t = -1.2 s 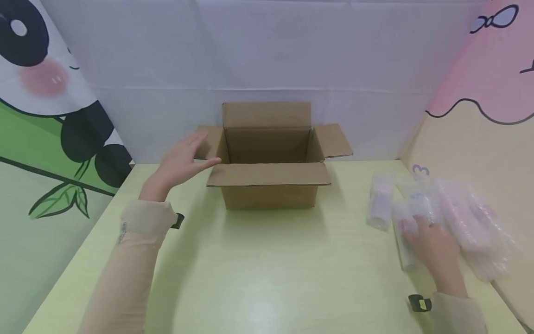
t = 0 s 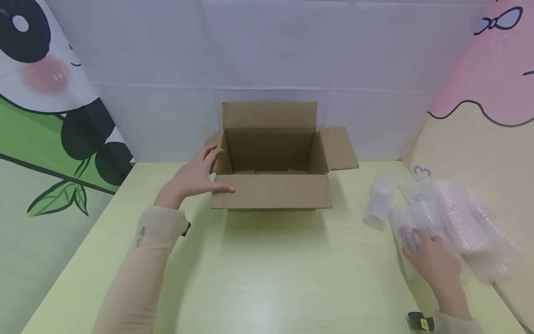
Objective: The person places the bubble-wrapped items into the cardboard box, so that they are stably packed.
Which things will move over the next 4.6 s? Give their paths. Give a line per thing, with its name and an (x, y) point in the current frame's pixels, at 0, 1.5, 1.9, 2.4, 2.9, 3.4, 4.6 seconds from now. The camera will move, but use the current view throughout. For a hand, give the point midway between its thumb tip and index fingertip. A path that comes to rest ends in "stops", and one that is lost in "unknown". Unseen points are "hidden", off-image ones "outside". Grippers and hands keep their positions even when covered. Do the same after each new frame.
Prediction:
open cardboard box: (272, 171) (298, 202) (304, 215) (307, 222) (310, 229) stops
bubble-wrapped red and dark item: (415, 241) (377, 170) (331, 171) (293, 187) (286, 208) (284, 214) (287, 214)
left hand: (221, 169) (240, 204) (243, 218) (245, 226) (247, 235) stops
right hand: (399, 238) (378, 178) (334, 180) (286, 187) (276, 202) (278, 211) (279, 211)

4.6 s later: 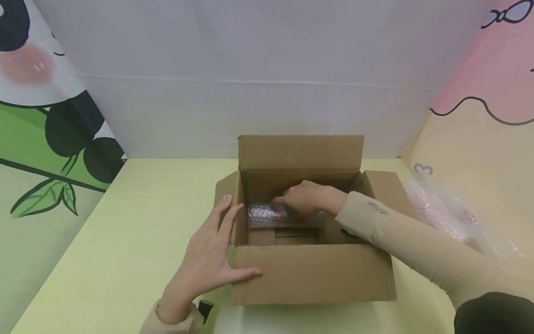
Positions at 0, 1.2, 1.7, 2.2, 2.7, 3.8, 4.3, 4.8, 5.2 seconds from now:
open cardboard box: (308, 229) (306, 226) (306, 226) (307, 226) (294, 223) stops
bubble-wrapped pale pink item: (438, 212) (438, 212) (438, 212) (442, 214) (439, 213) (403, 150) (306, 188) (280, 209) (277, 219)
left hand: (245, 236) (246, 233) (245, 232) (245, 232) (233, 230) stops
right hand: (276, 211) (426, 176) (429, 206) (423, 216) (427, 216) (401, 161) (305, 187) (275, 204) (272, 215)

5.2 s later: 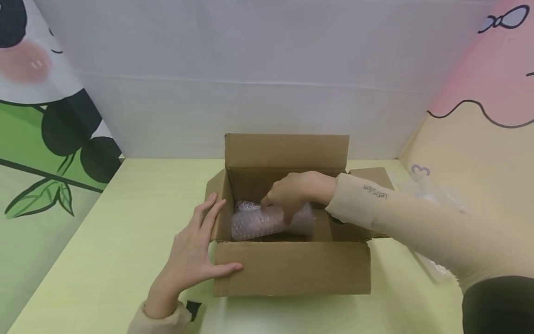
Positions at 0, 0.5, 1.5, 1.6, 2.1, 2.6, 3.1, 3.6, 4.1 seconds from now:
bubble-wrapped pale pink item: (271, 222) (273, 236) stops
bubble-wrapped pink and teal item: (433, 256) (433, 256) (433, 256) (433, 256) (433, 256) (435, 249) (436, 239) (457, 195) (422, 158)
right hand: (267, 218) (266, 223) (401, 166) (406, 177) (405, 218) (408, 230) (412, 226) (435, 187) (410, 161)

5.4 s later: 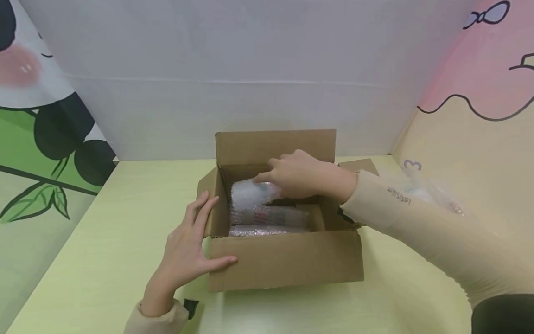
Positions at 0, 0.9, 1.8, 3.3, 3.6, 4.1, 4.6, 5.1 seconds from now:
bubble-wrapped pink and teal item: (269, 191) (269, 203) (277, 199) stops
long bubble-wrapped blue item: hidden hidden hidden hidden (389, 184) (388, 190) (396, 186) (410, 161)
right hand: (256, 190) (255, 200) (270, 184) (386, 170) (376, 180) (371, 185) (389, 179) (407, 152)

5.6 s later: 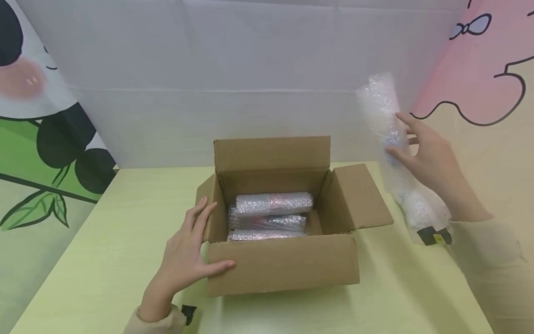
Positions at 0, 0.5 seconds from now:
long bubble-wrapped blue item: (386, 133) (325, 143)
right hand: (383, 131) (322, 146)

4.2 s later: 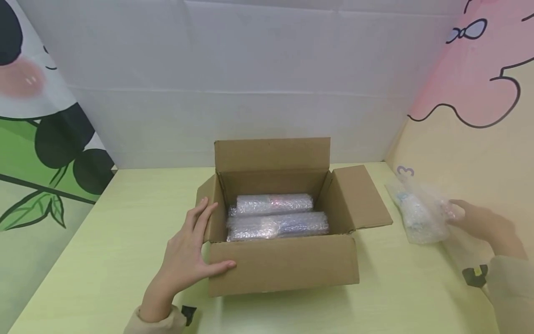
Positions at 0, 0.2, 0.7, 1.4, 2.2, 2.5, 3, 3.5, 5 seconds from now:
bubble-wrapped red and white item: hidden (447, 201) (428, 160) (321, 158) (272, 197) (271, 199) (270, 202) (270, 201) (274, 204)

